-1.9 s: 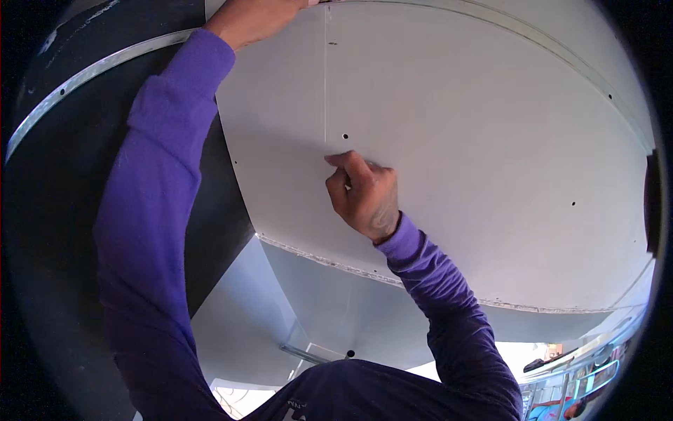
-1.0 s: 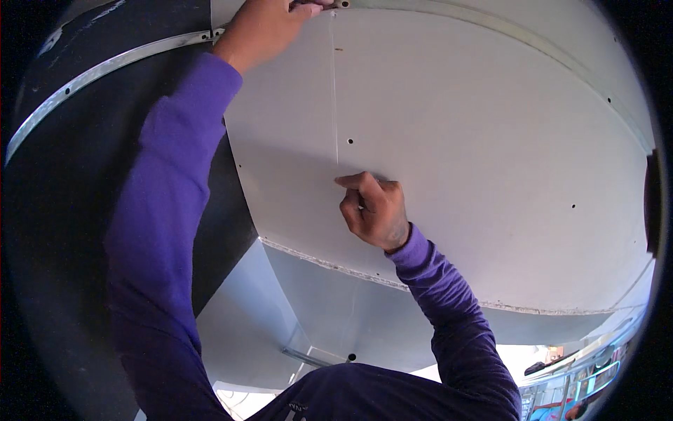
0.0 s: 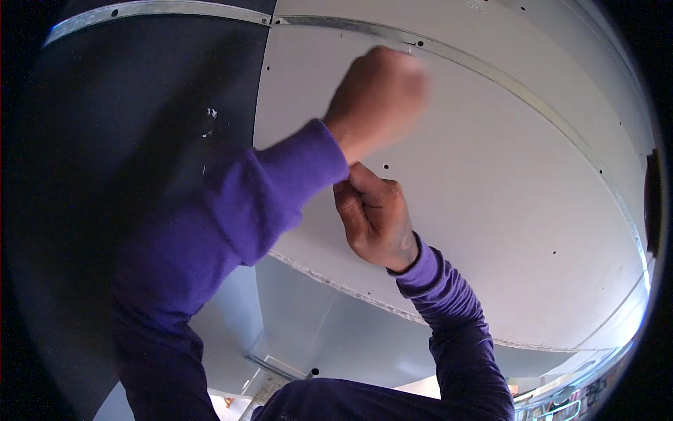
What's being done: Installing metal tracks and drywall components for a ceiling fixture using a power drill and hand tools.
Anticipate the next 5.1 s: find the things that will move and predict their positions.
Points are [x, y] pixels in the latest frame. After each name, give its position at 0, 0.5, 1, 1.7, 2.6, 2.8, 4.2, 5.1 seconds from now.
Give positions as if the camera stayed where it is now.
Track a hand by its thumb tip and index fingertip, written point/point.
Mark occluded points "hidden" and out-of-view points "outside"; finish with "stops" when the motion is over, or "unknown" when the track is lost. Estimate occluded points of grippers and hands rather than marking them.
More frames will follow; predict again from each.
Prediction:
left hand: [415, 76]/[421, 82] [433, 103]/[425, 111] [443, 110]/[432, 115] [221, 329]/[231, 296] outside outside outside outside
right hand: [343, 197]/[330, 181] [360, 191]/[352, 179] [381, 199]/[370, 185] [241, 274]/[214, 265] outside outside outside outside

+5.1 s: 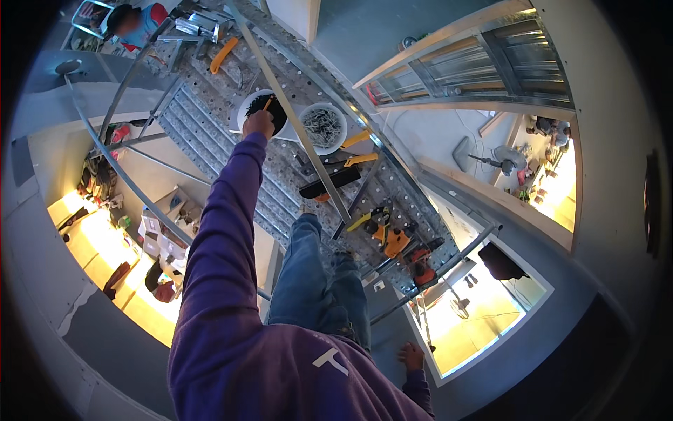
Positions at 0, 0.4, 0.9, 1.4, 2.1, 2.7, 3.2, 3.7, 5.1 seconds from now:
left hand: [268, 122]/[270, 119] [263, 117]/[261, 118] [247, 180]/[246, 177] [312, 332]/[301, 332] [314, 322]/[312, 319] [288, 265]/[288, 263] [258, 112]/[252, 109] [313, 127]/[313, 126] [293, 199]/[287, 201]
right hand: [407, 344]/[406, 342] [406, 341]/[402, 341] [409, 316]/[409, 314] [413, 269]/[419, 259] [409, 261]/[420, 248] [415, 266]/[424, 253] [409, 305]/[411, 300] [400, 306]/[403, 303] [411, 269]/[421, 260]

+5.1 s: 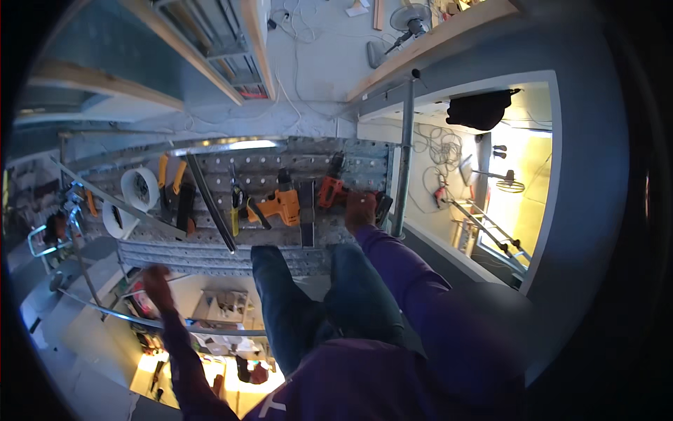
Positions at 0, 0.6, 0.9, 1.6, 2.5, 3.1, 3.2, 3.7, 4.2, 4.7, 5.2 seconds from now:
red and black cordless drill: [339, 193] [380, 205] [429, 255] [503, 399] [573, 343] [526, 393] [558, 353] [598, 221] hidden [330, 189] [342, 191]
left hand: [150, 256]/[151, 260] [303, 329]/[300, 325] [296, 307]/[293, 306] outside unknown
right hand: [349, 210]/[351, 192] [375, 226]/[377, 209] [416, 281]/[421, 256] [465, 415]/[491, 389] [558, 369]/[597, 334] [522, 413]/[548, 380] [545, 395]/[567, 344] [572, 280]/[594, 203] [603, 260]/[609, 220] [324, 202]/[329, 176] [340, 206]/[351, 183]

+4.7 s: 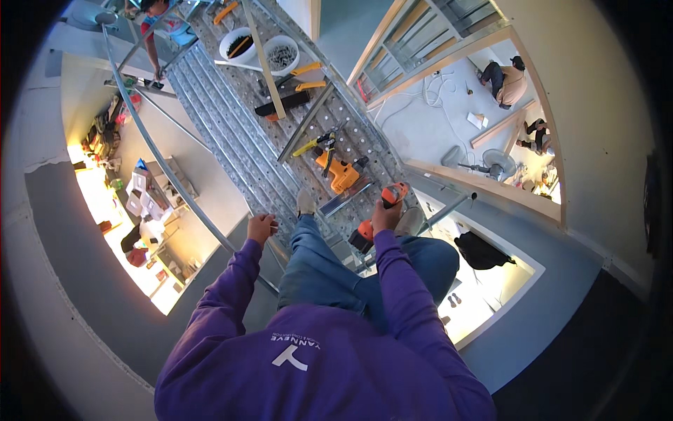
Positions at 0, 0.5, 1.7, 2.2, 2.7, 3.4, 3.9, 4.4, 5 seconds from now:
red and black cordless drill: [390, 198] [382, 208] [372, 198] [404, 216] hidden hidden hidden hidden hidden
orange cordless drill: [341, 174] [341, 174] [328, 173] [339, 158] [403, 161] [584, 289] [587, 311] [586, 310] [615, 340]
left hand: [272, 215]/[275, 218] [317, 169]/[316, 172] [330, 163]/[336, 158] [326, 162]/[327, 155] [385, 182]/[382, 164] [606, 247]/[604, 245] unknown
right hand: [378, 200]/[395, 191] [370, 214]/[390, 209] [377, 203]/[401, 207] [432, 212]/[459, 207] [413, 214]/[437, 198] [585, 279]/[592, 264] [594, 296]/[602, 284] [591, 297]/[600, 285] unknown

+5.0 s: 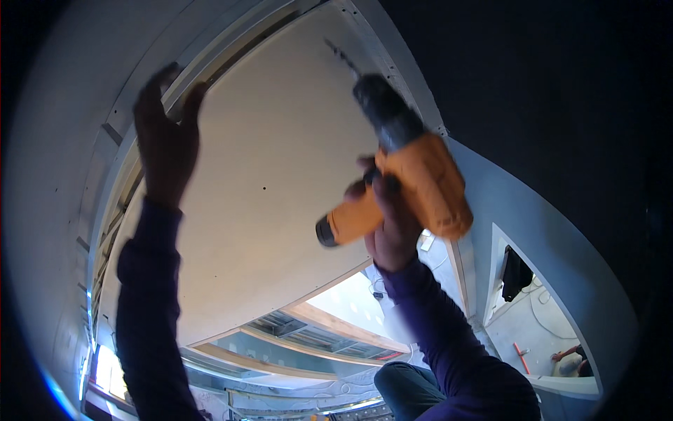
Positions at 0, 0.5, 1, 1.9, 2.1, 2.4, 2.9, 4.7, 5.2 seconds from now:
orange cordless drill: [415, 174] [363, 97] [365, 90] [355, 90] [349, 90] [343, 90] [352, 318] outside outside
small screw: [330, 44] [295, 9] [295, 6] hidden hidden hidden hidden hidden hidden
left hand: [203, 91]/[178, 72] [173, 91]/[180, 77] [178, 81]/[173, 83] [174, 90]/[178, 77] [176, 87]/[182, 75] [179, 88]/[186, 73] [180, 138]/[157, 114] outside [357, 410]/[357, 408]
right hand: [379, 185]/[367, 161] [330, 100]/[338, 80] [331, 95]/[340, 75] [326, 90]/[331, 75] [323, 88]/[328, 76] [320, 86]/[325, 72] [324, 316]/[332, 282] outside/[489, 415] unknown

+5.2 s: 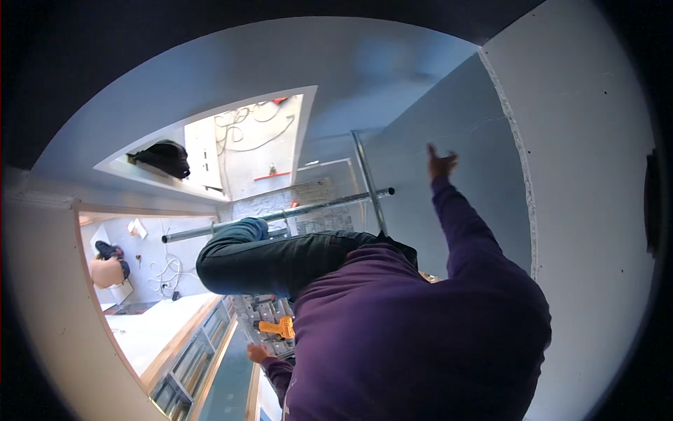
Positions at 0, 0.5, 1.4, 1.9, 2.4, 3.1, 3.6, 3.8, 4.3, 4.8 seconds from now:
left hand: [247, 340]/[247, 339] [148, 303]/[142, 295] [38, 152]/[47, 154] [27, 150]/[32, 149] unknown
right hand: [427, 147]/[450, 152] [201, 85]/[192, 88] [92, 189]/[104, 168] unknown

